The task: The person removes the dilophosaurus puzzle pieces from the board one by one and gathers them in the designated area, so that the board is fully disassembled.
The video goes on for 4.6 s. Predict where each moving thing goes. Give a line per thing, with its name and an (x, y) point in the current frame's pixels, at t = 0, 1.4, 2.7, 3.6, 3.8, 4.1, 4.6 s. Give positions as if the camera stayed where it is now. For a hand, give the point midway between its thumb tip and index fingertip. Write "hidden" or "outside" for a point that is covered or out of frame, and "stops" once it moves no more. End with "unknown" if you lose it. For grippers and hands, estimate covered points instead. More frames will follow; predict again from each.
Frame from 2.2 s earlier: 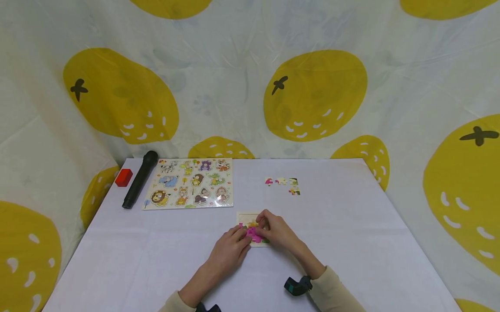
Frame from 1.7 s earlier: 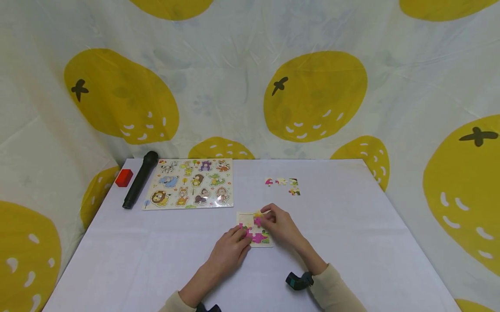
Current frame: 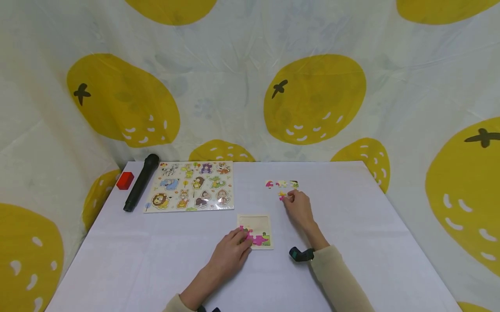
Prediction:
right hand: (291, 198) (289, 195) (254, 222) (252, 229) stops

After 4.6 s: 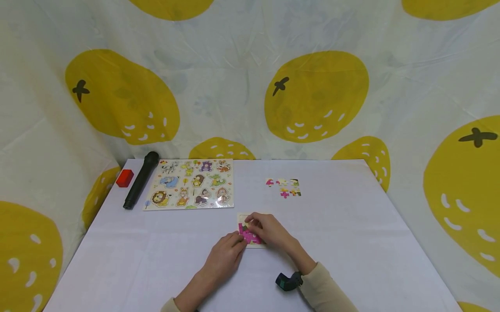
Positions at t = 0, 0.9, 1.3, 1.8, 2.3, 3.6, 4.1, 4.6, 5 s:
pink and dark green puzzle piece: (244, 227) (257, 203) (267, 197) (270, 195) stops
right hand: (252, 227) (267, 202) (276, 197) (281, 195) (279, 196) (275, 205) (270, 224) (269, 238) (270, 242)

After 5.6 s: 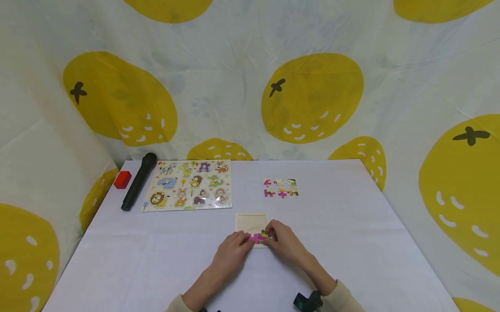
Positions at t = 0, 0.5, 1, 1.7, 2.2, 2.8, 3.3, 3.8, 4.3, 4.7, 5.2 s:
green corner puzzle piece: (264, 235) (264, 236) (272, 224) (290, 205) (295, 202) stops
right hand: (269, 239) (270, 239) (279, 224) (298, 205) (303, 201) (305, 202) (305, 200) (289, 205) (271, 220) (264, 231) (260, 240)

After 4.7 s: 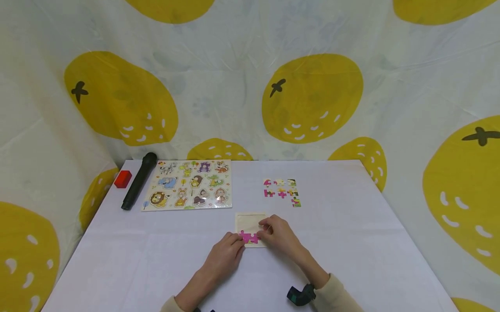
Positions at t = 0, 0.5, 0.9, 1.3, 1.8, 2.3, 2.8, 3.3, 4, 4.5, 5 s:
pink puzzle piece: (255, 238) (254, 239) (255, 238) (254, 237) (258, 227) (269, 216) (280, 207) (283, 204) stops
right hand: (263, 231) (260, 240) (260, 239) (260, 237) (267, 227) (278, 216) (290, 204) (294, 203) (290, 204) (285, 202) (273, 210)

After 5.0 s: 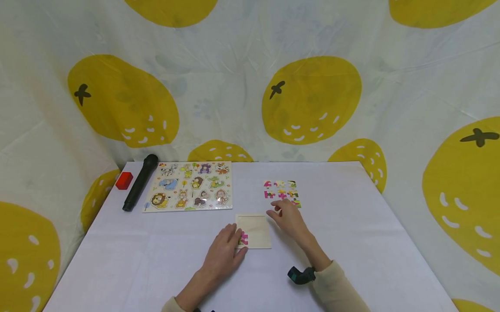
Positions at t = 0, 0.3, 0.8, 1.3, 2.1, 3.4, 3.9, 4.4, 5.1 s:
pink and green corner puzzle piece: (243, 239) (243, 239) (243, 239) (243, 238) (243, 237) (265, 211) (271, 205) stops
right hand: (274, 211) (267, 217) (255, 229) (249, 238) (249, 239) (272, 210) (277, 204) (276, 208) (279, 204)

